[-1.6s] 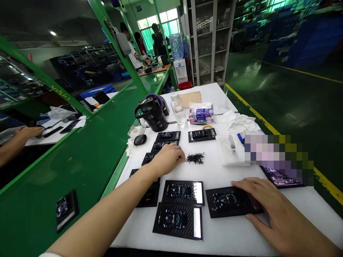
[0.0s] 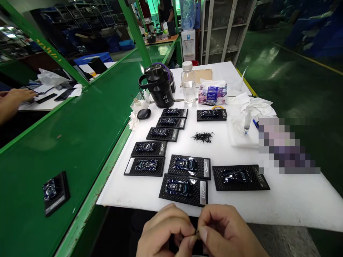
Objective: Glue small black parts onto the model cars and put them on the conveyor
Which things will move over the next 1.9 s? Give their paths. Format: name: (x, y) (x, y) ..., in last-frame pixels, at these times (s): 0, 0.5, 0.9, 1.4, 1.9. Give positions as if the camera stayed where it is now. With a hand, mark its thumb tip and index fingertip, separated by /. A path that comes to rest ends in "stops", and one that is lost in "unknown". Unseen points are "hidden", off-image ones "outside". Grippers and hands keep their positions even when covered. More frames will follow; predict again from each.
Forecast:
right hand: (200, 228)/(197, 240) (202, 204)/(189, 187) (202, 205)/(188, 189) (205, 207)/(189, 190) (203, 206)/(189, 193)

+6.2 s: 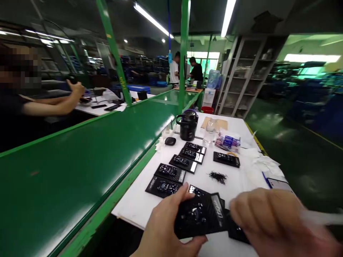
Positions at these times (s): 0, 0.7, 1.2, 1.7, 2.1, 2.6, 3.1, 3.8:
dark blue model car on black base: (197, 215) (195, 209) (195, 210) (195, 210) (203, 195) (222, 164) stops
dark blue model car on black base: (237, 230) (237, 230) (237, 230) (237, 230) (237, 230) (237, 230) (260, 224) (261, 230)
clear glue syringe: (305, 217) (245, 193) (240, 193) (238, 193) (271, 195) (266, 170) stops
left hand: (192, 235)/(185, 187) (194, 222)/(190, 185) (194, 220)/(189, 184) (194, 221)/(188, 184) (198, 201)/(198, 171) (225, 167)/(222, 155) (221, 167)/(222, 155) (210, 174)/(205, 173)
right hand: outside/(291, 241) (269, 178)/(246, 210) (261, 178)/(242, 210) (258, 179)/(239, 210) (263, 191)/(253, 205) (261, 166)/(260, 166) (259, 250)/(244, 208) (265, 251)/(250, 216)

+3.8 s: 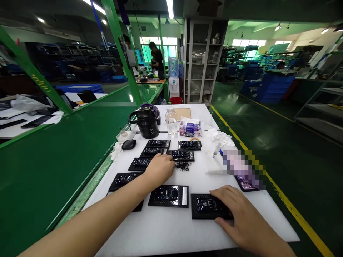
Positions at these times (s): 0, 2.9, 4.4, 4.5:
dark blue model car on black base: (211, 206) (162, 224) stops
right hand: (221, 219)/(209, 194) outside outside outside

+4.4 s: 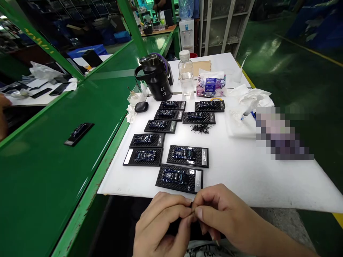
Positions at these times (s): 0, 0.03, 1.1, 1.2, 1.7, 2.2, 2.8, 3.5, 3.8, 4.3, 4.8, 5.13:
left hand: (186, 211)/(194, 216) (187, 211)/(194, 216) (179, 178)/(178, 179) (177, 177)/(173, 174) (177, 176)/(170, 168) (177, 177)/(166, 165) (174, 191)/(179, 185) (172, 181)/(173, 177) (176, 177)/(172, 171) (177, 178)/(171, 172) (177, 178)/(168, 173) (177, 177)/(168, 173)
right hand: (194, 211)/(196, 222) (193, 211)/(196, 223) (199, 194)/(184, 178) (199, 194)/(184, 178) (200, 194)/(183, 178) (200, 200)/(185, 183) stops

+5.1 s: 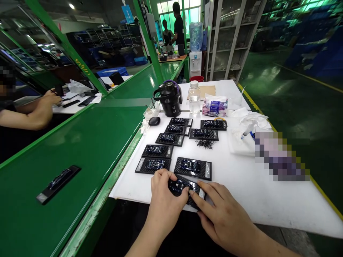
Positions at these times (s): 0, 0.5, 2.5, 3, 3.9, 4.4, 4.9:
dark blue model car on black base: (184, 188) (183, 190) (59, 209) hidden hidden hidden hidden
dark blue model car on black base: (58, 184) (58, 184) (58, 184) (129, 166) (198, 149) (191, 147) (190, 148)
clear glue syringe: (247, 132) (247, 132) (247, 132) (247, 132) (260, 119) (232, 130) (227, 133)
left hand: (183, 186)/(175, 181) (175, 193)/(179, 182) (34, 251)/(39, 214) unknown

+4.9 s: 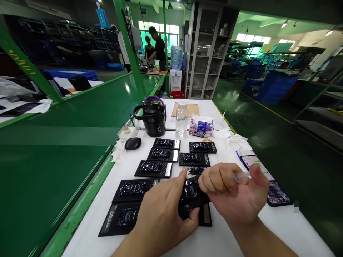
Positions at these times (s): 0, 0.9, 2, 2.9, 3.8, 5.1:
dark blue model car on black base: (192, 193) (193, 193) outside (195, 233) (211, 243) (211, 243)
clear glue syringe: (240, 176) (235, 178) (246, 159) stops
tiny black model part: hidden hidden hidden hidden (195, 195) (197, 203)
left hand: (188, 203)/(187, 171) (188, 202)/(188, 172) outside/(189, 214) (188, 254)/(197, 182) (189, 198)/(194, 201) (197, 201)/(194, 212)
right hand: (259, 160)/(239, 193) (252, 162)/(238, 194) (214, 168)/(208, 170) (209, 166)/(203, 164) (200, 199)/(198, 194) (199, 202)/(201, 210)

